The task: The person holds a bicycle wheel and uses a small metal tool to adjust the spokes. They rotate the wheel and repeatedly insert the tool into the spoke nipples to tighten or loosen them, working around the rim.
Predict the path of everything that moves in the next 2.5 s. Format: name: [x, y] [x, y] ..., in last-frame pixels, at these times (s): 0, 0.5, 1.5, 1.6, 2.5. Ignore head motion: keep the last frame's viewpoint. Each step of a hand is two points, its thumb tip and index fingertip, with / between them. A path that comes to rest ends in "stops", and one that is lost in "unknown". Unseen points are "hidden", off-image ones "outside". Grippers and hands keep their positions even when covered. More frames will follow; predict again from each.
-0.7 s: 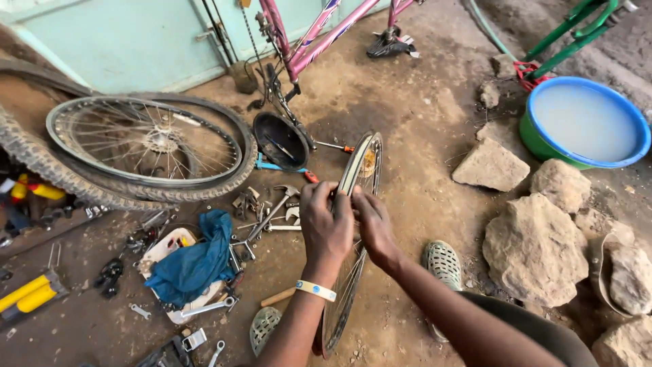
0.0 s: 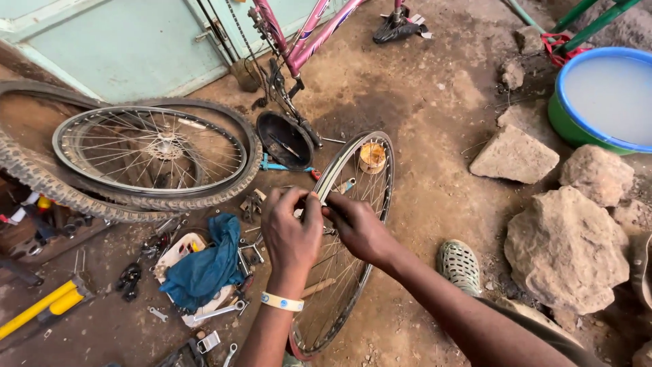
left hand: [313, 197]/[313, 201] [321, 203]/[326, 225] [320, 205]/[334, 177] [318, 204]/[334, 176] [318, 191]/[324, 188]
right hand: [327, 212]/[320, 215] [333, 202]/[323, 205] [343, 200]/[343, 191] [341, 202]/[342, 192] [334, 208]/[330, 201]

